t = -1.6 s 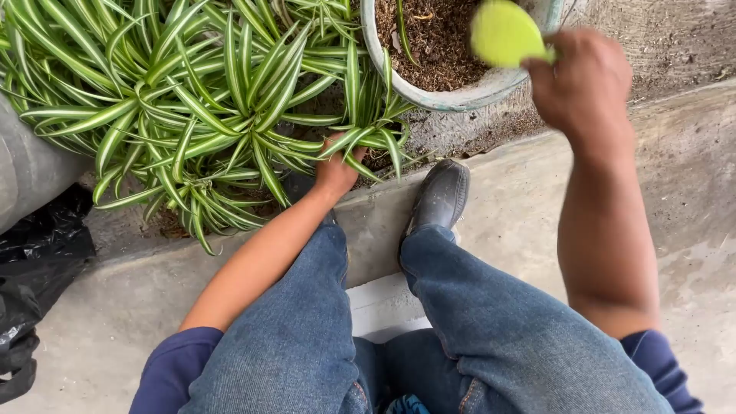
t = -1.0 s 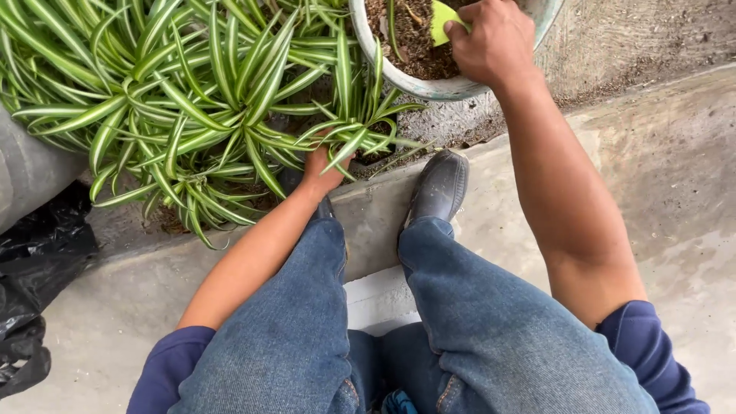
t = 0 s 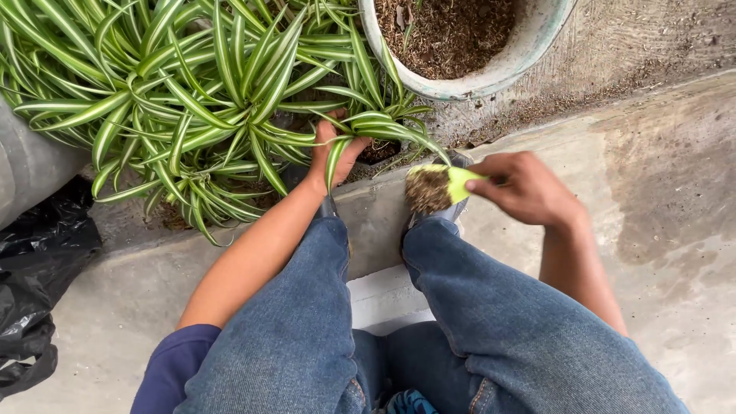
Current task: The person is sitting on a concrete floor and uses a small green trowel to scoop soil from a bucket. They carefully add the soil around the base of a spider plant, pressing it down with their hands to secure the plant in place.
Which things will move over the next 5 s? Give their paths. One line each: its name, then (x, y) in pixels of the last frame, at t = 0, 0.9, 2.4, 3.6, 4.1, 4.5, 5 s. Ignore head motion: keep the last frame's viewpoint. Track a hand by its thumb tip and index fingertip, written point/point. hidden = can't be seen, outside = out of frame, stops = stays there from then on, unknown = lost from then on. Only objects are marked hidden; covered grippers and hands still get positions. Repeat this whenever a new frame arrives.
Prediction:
small lime-green trowel: (449, 185) (391, 164) hidden (450, 38) (463, 44) (446, 136) (407, 126)
small spider plant: (368, 122) (360, 128) (377, 124) (364, 151) stops
left hand: (378, 129)/(363, 120) (363, 134)/(350, 137) (376, 135)/(387, 126) (366, 152)/(366, 147) (366, 155)/(364, 140) (364, 163)/(362, 154) (369, 150)/(367, 138)
right hand: (468, 184)/(461, 175) (406, 158)/(413, 167) (508, 6)/(497, 2) (455, 37)/(464, 65) (483, 51)/(500, 88) (464, 146)/(461, 135) (420, 147)/(426, 129)

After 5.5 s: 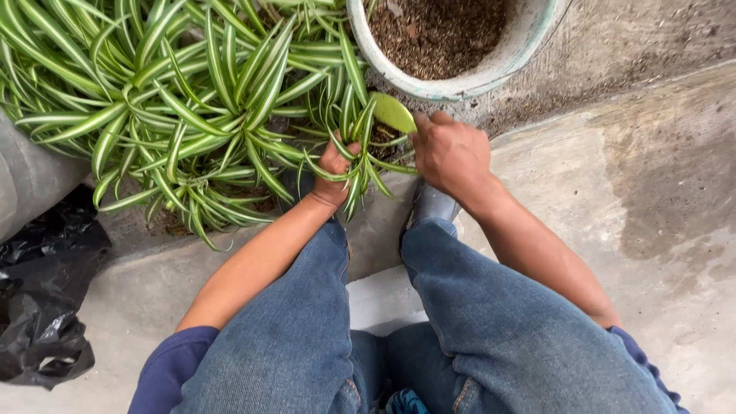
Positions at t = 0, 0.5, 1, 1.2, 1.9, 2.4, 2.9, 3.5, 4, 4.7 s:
small lime-green trowel: (397, 115) (396, 113) (401, 123) (409, 129) (395, 145) (406, 123) (398, 117) (508, 27) outside (445, 21)
small spider plant: (362, 153) (362, 153) (365, 153) (364, 154) (361, 151) (367, 150) (372, 154) (381, 135) (381, 135) (374, 143)
left hand: (356, 146)/(355, 135) (360, 144)/(359, 132) (363, 145)/(362, 134) (363, 143)/(362, 133) (361, 148)/(357, 141) (371, 153)/(368, 141) (364, 146)/(362, 136) (338, 180)/(338, 172) (336, 143)/(323, 164) (361, 160)/(355, 134)
right hand: (410, 138)/(416, 126) (409, 130)/(415, 120) (417, 137)/(424, 138) (424, 141)/(434, 144) (408, 151)/(422, 156) (422, 136)/(437, 142) (411, 133)/(421, 127) (526, 57)/(552, 85) (476, 3)/(487, 19) (459, 28)/(473, 59)

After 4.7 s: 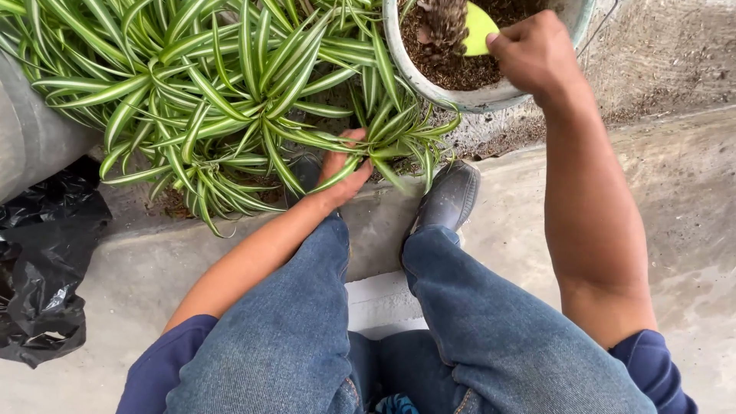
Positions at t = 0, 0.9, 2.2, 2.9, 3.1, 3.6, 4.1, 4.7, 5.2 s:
small lime-green trowel: (475, 31) (425, 190) (515, 26) outside stops
small spider plant: (389, 143) (388, 133) (389, 132) (382, 128) (385, 130) (384, 128) (380, 127) (381, 137) (379, 138)
left hand: (374, 159)/(371, 133) (371, 141)/(363, 133) (341, 157)/(328, 146) (353, 136)/(350, 131) (353, 144)/(352, 140) (331, 125)/(351, 122) (347, 133)/(349, 133) (349, 147)/(344, 136) (351, 139)/(351, 127)
right hand: (488, 39)/(500, 71) (445, 196)/(435, 192) (518, 68)/(507, 66) (424, 120)/(428, 111) (429, 134)/(438, 121) (420, 130)/(421, 116) (423, 140)/(415, 135) (413, 142)/(409, 141) (414, 141)/(420, 146)

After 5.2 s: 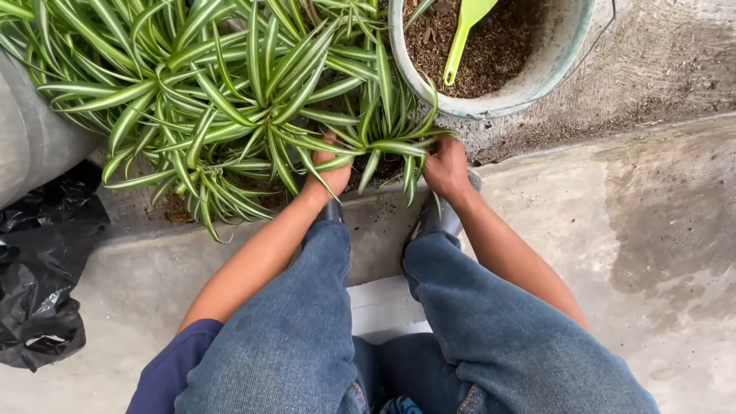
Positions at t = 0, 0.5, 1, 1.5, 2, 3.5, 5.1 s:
small lime-green trowel: (468, 17) (468, 17) (468, 17) (468, 17) (468, 17) hidden (532, 30)
small spider plant: (379, 144) (376, 140) (377, 133) (378, 130) (381, 127) (365, 152) (368, 153)
left hand: (352, 145)/(352, 133) (341, 114)/(343, 110) (366, 135)/(364, 113) (361, 147)/(348, 117) (354, 142)/(342, 115) (366, 147)/(368, 125) (355, 165)/(365, 148)
right hand: (414, 147)/(420, 152) (405, 135)/(408, 132) (408, 127)/(409, 125) (410, 134)/(416, 132) (420, 143)/(426, 142) (385, 185)/(372, 161) (532, 27)/(538, 36)

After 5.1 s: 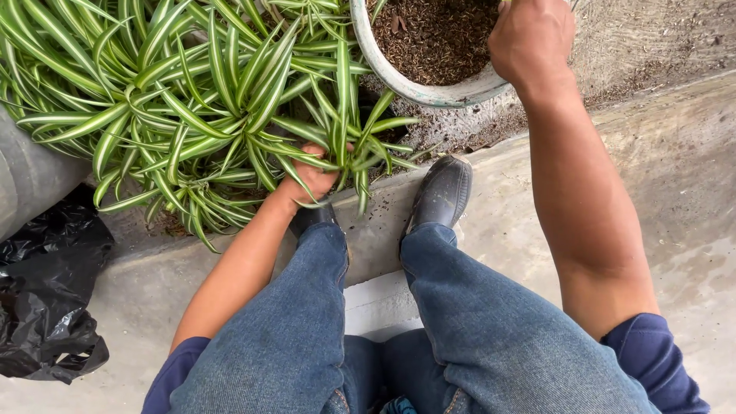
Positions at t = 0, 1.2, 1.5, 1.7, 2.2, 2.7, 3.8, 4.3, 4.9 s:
small lime-green trowel: (504, 6) (496, 11) (495, 13) (498, 10) (496, 6) hidden hidden hidden (448, 21)
small spider plant: (354, 152) (373, 141) (379, 142) (378, 139) (379, 138) (377, 141) (372, 146) (364, 152) (347, 146)
left hand: (343, 165)/(352, 147) (358, 159)/(361, 139) (363, 154)/(365, 131) (362, 153)/(360, 126) (370, 152)/(367, 118) (369, 156)/(370, 142) (361, 160)/(375, 132) (326, 132)/(344, 137) (337, 142)/(344, 130)
right hand: (508, 2)/(516, 10) (495, 11)/(498, 3) (494, 13)/(498, 9) (494, 15)/(499, 13) (493, 14)/(499, 21) outside (510, 7)/outside unknown

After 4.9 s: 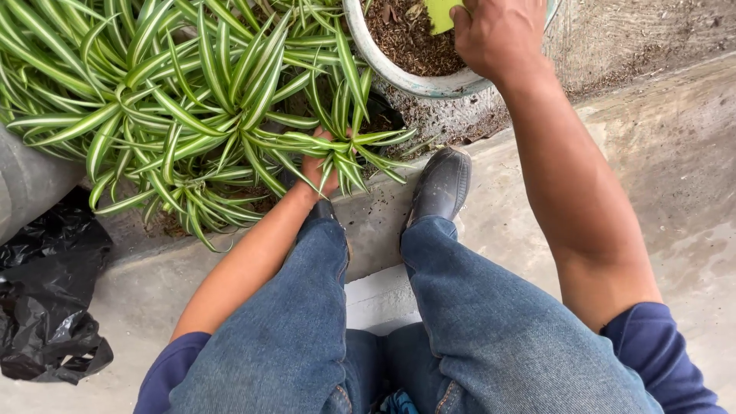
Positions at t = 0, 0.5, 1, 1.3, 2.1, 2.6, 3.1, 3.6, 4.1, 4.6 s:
small lime-green trowel: (443, 14) (434, 23) (460, 69) (439, 135) (401, 132) (403, 134) (391, 129) (375, 124) (390, 116) (421, 126)
small spider plant: (345, 145) (354, 147) (354, 150) (355, 150) (358, 152) (362, 153) stops
left hand: (335, 141)/(342, 129) (342, 135)/(349, 126) (328, 134)/(345, 137) (342, 143)/(341, 144) (345, 138)/(361, 146) (345, 135)/(366, 144) (348, 147)/(354, 140) (351, 147)/(357, 139) (352, 144)/(357, 133) (358, 153)/(360, 142)
right hand: (455, 12)/(463, 18) (436, 20)/(441, 20) (479, 76)/(482, 69) (456, 138)/(455, 131) (421, 159)/(419, 143) (426, 161)/(425, 149) (419, 159)/(413, 150) (404, 149)/(392, 146) (422, 153)/(409, 146) (454, 155)/(446, 140)

